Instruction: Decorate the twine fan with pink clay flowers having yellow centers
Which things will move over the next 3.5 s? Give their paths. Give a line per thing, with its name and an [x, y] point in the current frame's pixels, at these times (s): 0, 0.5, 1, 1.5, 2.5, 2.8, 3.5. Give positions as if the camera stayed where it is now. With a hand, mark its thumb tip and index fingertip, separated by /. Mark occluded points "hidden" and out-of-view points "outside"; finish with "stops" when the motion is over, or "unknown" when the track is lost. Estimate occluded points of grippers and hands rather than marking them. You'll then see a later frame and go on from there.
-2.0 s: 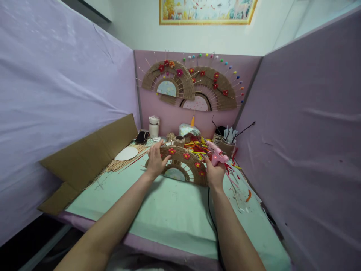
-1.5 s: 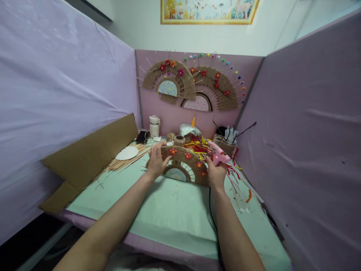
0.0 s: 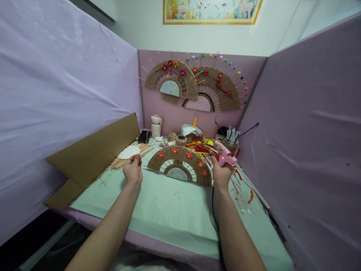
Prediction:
pink hot glue gun: [225, 155] [228, 156] [235, 157] [279, 163] [249, 155] [244, 158] [236, 161]
left hand: [139, 153]/[137, 156] [141, 154]/[141, 158] [159, 159]/[156, 162] [216, 194]/[207, 197] [157, 114]/[153, 127] [175, 128]/[173, 126] [191, 126]/[191, 123]
right hand: [213, 155]/[215, 156] [215, 155]/[217, 157] [222, 154]/[223, 156] [258, 160]/[261, 163] [235, 153]/[238, 159] [230, 157]/[233, 163] [224, 160]/[227, 166]

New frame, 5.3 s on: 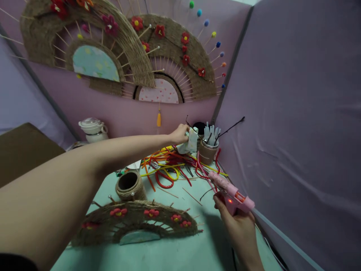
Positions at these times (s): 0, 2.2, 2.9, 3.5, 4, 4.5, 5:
pink hot glue gun: [232, 195] [222, 186] [217, 195] [219, 196] [218, 193] [218, 197] [217, 196]
crumpled pale blue cloth: [189, 141] [198, 169] stops
right hand: [216, 196]/[217, 201] [210, 196]/[212, 192] [205, 205]/[207, 204] [207, 206]/[208, 204] [207, 204]/[208, 200] [207, 208]/[208, 208] [205, 207]/[206, 204]

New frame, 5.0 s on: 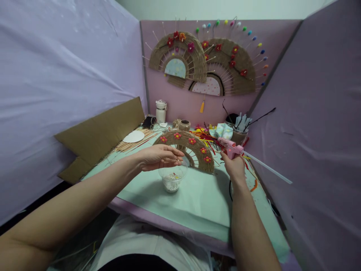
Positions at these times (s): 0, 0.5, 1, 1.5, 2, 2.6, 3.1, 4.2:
pink hot glue gun: [231, 148] [231, 148] [230, 149] [230, 149] [232, 148] [236, 147] [226, 168] [216, 191]
clear plastic cup of beads: [172, 178] [172, 178] [172, 178] [172, 178] [172, 175] [163, 161] stops
small white pearl bead: hidden hidden hidden [176, 149] [184, 160] [191, 170] [190, 167] [190, 170]
left hand: [179, 159]/[184, 156] [182, 151]/[184, 155] [183, 159]/[182, 155] [175, 149]/[177, 150] [203, 185]/[198, 197] [188, 172]/[190, 169] [187, 170]/[188, 167] [190, 171]/[188, 171]
right hand: [221, 151]/[223, 155] [221, 151]/[223, 155] [221, 152]/[222, 155] [221, 152]/[223, 156] [222, 151]/[223, 154] [223, 149]/[225, 150] [216, 174]/[216, 178] [208, 195]/[205, 194]

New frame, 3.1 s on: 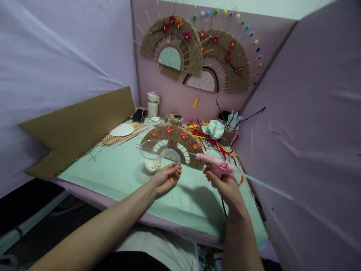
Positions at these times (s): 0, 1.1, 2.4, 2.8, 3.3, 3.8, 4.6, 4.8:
pink hot glue gun: [217, 165] [206, 187] [201, 189] [200, 188] [200, 188] [200, 188] [200, 188] [205, 189]
right hand: [206, 171]/[206, 175] [197, 192]/[194, 191] [192, 193]/[191, 185] [191, 193]/[190, 184] [191, 193]/[190, 185] [191, 193]/[190, 183] [191, 193]/[190, 184] [196, 193]/[195, 188]

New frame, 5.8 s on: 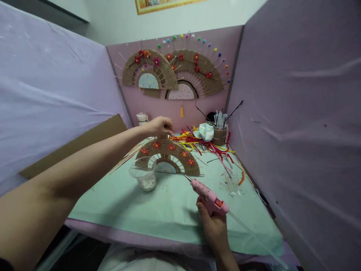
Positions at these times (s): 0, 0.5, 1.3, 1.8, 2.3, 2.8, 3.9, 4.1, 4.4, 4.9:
pink hot glue gun: [209, 198] [209, 197] [209, 197] [209, 197] [209, 198] [222, 190] [212, 185] [215, 185] stops
left hand: [173, 136]/[171, 134] [173, 138]/[173, 136] [171, 137]/[172, 136] [171, 135]/[174, 135] [174, 129]/[176, 124] [187, 186]/[190, 181] [178, 175]/[178, 172] [181, 184]/[183, 181] [198, 239]/[198, 203] [175, 191]/[180, 189]
right hand: [197, 201]/[195, 193] [198, 200]/[195, 194] [197, 200]/[196, 187] [197, 200]/[196, 186] [197, 201]/[195, 192] [209, 193]/[208, 192] [201, 191]/[201, 195] [205, 189]/[204, 193] stops

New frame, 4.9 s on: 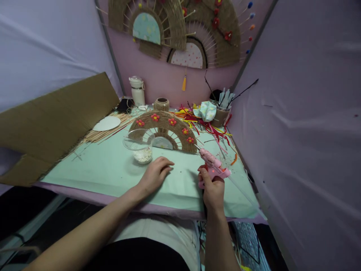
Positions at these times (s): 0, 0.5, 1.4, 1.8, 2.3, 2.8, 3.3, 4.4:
pink hot glue gun: [214, 165] [213, 164] [202, 170] [198, 171] [198, 170] [197, 171] stops
small white pearl bead: [180, 172] [177, 164] [170, 151] [172, 151] [173, 152] [173, 154] stops
left hand: [172, 166]/[176, 165] [184, 169]/[186, 171] [171, 150]/[168, 147] [171, 152]/[169, 147] [173, 153]/[170, 147] stops
right hand: [202, 167]/[200, 171] [202, 167]/[199, 171] [197, 173]/[191, 177] [195, 176]/[189, 177] [194, 176]/[188, 177] [193, 176]/[187, 176] [192, 177]/[186, 174] [191, 176]/[186, 177]

